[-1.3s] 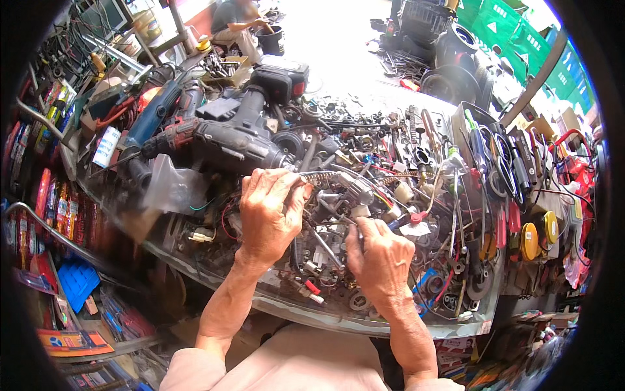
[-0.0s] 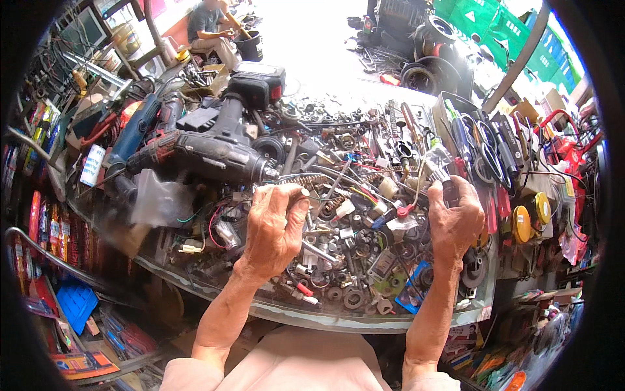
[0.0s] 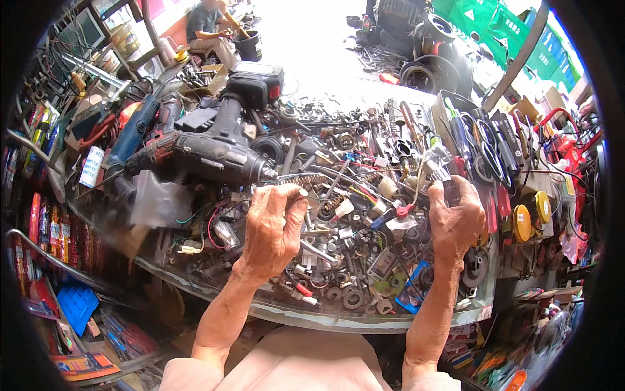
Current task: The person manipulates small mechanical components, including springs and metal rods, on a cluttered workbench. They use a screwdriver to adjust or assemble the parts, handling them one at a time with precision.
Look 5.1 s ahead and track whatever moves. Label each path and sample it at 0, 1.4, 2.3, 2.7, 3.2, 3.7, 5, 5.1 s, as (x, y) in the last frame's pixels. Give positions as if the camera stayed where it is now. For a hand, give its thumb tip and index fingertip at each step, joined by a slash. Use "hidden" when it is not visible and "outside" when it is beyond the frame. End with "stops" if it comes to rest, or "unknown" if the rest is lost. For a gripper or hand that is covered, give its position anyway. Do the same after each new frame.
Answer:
silver cylindrical metal part: (440, 174) (431, 186) stops
short silver bolt: hidden hidden (344, 219) (349, 213) (377, 196) (379, 200) (351, 214) (351, 211)
small silver nut: (304, 193) (307, 193) (329, 217) (322, 214) hidden hidden hidden hidden
left hand: (301, 204)/(297, 192) (305, 202)/(301, 191) (323, 225)/(321, 206) (316, 221)/(316, 212) (326, 239)/(349, 230) (325, 241)/(342, 227) (328, 216)/(341, 200) (327, 214)/(339, 199)
right hand: (439, 186)/(455, 180) (330, 239)/(334, 232) (345, 227)/(354, 204) (350, 221)/(359, 204) (378, 202)/(388, 187) (379, 203)/(388, 192) (350, 227)/(361, 211) (349, 223)/(361, 207)

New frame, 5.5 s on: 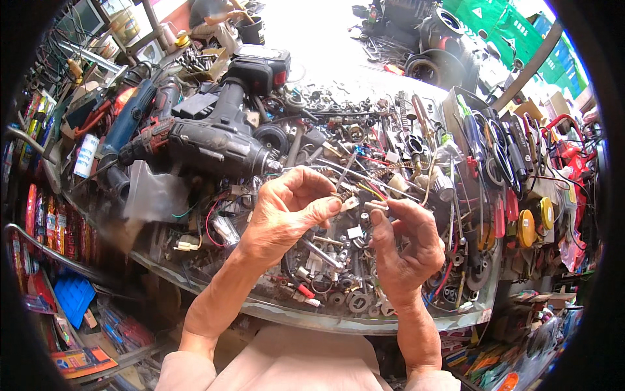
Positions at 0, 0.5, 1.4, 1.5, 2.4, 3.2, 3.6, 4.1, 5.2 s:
short silver bolt: (377, 205) (323, 238) hidden hidden hidden hidden hidden hidden hidden
long brass-toned bolt: hidden hidden hidden hidden (366, 208) (357, 209) (346, 201) (332, 188) (278, 161)
small brass nut: (336, 196) (326, 181) (324, 177) (325, 178) (350, 201) (341, 198) (357, 223) hidden hidden
left hand: (336, 202)/(332, 189) (324, 189)/(324, 171) (322, 184)/(326, 170) (321, 186)/(326, 171) (345, 218)/(351, 192) (330, 204)/(345, 187) (347, 211)/(361, 200) (329, 195)/(353, 189) (283, 172)/(280, 156)
right hand: (373, 218)/(390, 199) (337, 243)/(329, 230) (336, 253)/(321, 238) (337, 253)/(322, 233) (369, 216)/(381, 194) (356, 221)/(370, 204) (339, 232)/(354, 218) (355, 224)/(367, 210) (314, 306)/(308, 291)

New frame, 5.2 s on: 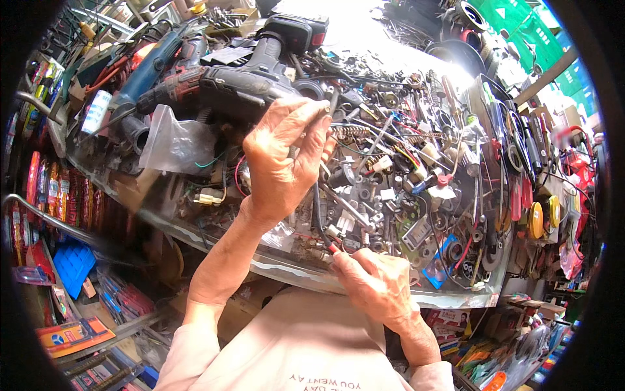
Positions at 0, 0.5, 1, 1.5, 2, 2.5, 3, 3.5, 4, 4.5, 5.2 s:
long brass-toned bolt: (323, 111) (324, 121) (335, 133) (333, 132) (334, 133) (334, 134) (335, 139) (335, 139) (336, 141) (335, 141) (331, 138)
chrome socket wrench: (347, 205) (347, 205) (357, 209) (350, 201) (356, 195) (353, 193) (361, 195) (357, 200) stops
black cable with red and white connectors: (327, 241) (303, 238) (308, 248) stops
left hand: (327, 123)/(327, 107) (322, 131)/(322, 113) (332, 144)/(333, 126) (328, 139)/(329, 125) (331, 143)/(332, 126) (331, 144)/(331, 128) (334, 148)/(334, 132) stops
right hand: (338, 271)/(335, 254) (321, 262)/(317, 246) (380, 235)/(384, 221) (349, 183)/(362, 169) (376, 205)/(375, 194) (364, 195)/(375, 192) (383, 211)/(401, 209) (384, 200)/(395, 191) (397, 197)/(403, 196) (407, 198)/(410, 194) (402, 216)/(404, 200)

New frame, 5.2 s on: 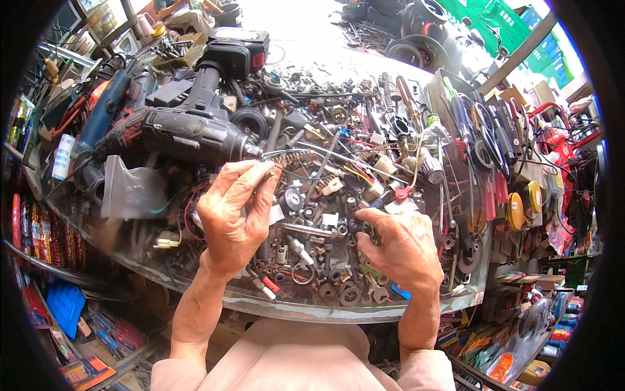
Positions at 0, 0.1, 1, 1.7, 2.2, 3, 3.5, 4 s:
left hand: (273, 181)/(271, 164) (274, 181)/(272, 164) (279, 183)/(278, 165) (278, 185)/(277, 167) (275, 190)/(278, 168) (306, 223)/(323, 199) stops
right hand: (363, 235)/(363, 218) (361, 236)/(364, 218) (327, 208)/(346, 170) (326, 220)/(337, 212) (325, 223)/(334, 205) (321, 232)/(326, 216) (327, 228)/(331, 219) (330, 225)/(332, 216)

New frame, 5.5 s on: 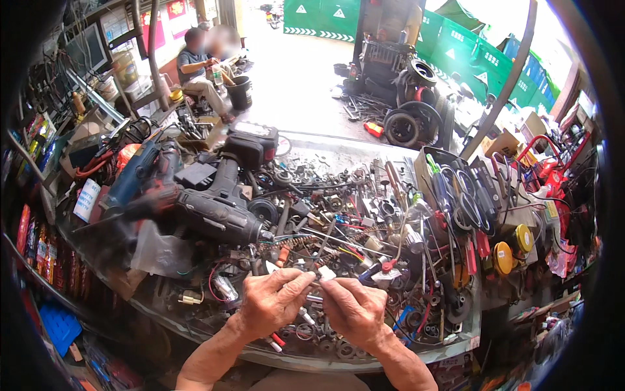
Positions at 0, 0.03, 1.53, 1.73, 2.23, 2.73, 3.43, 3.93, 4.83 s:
long brass-toned bolt: hidden hidden hidden hidden (331, 243) (316, 251) (316, 251) (309, 249) (304, 252)
left hand: (305, 287)/(311, 274) (304, 286)/(311, 274) (485, 325)/(494, 320) (509, 329)/(507, 331) (329, 255)/(324, 244) (310, 259)/(306, 248) (310, 260)/(305, 249) (304, 258)/(300, 247) (300, 260)/(294, 250)
right hand: (322, 296)/(323, 279) (321, 296)/(323, 279) (319, 296)/(324, 286) (315, 294)/(320, 285) (315, 300)/(322, 292) (320, 296)/(326, 288) (348, 211)/(350, 202) (360, 223)/(340, 210) (330, 272)/(312, 253)

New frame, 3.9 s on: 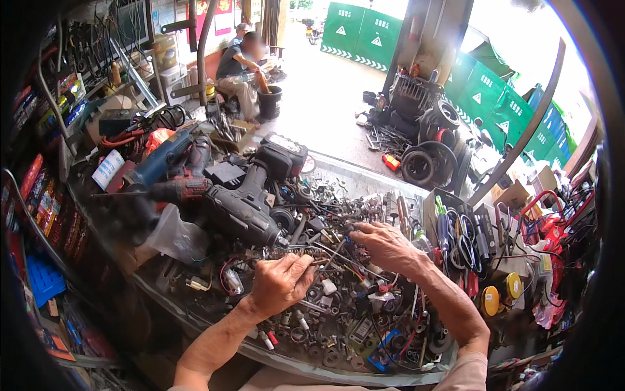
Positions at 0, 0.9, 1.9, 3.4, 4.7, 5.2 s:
long brass-toned bolt: (318, 262) (314, 263) (311, 261) (309, 260) stops
long black control cable: (344, 259) hidden (375, 325) (349, 293) stops
right hand: (366, 248)/(350, 233) (331, 286)/(319, 267) (340, 285)/(327, 266) (323, 227)/(323, 223) (397, 232)/(395, 225) (349, 255)/(339, 247)

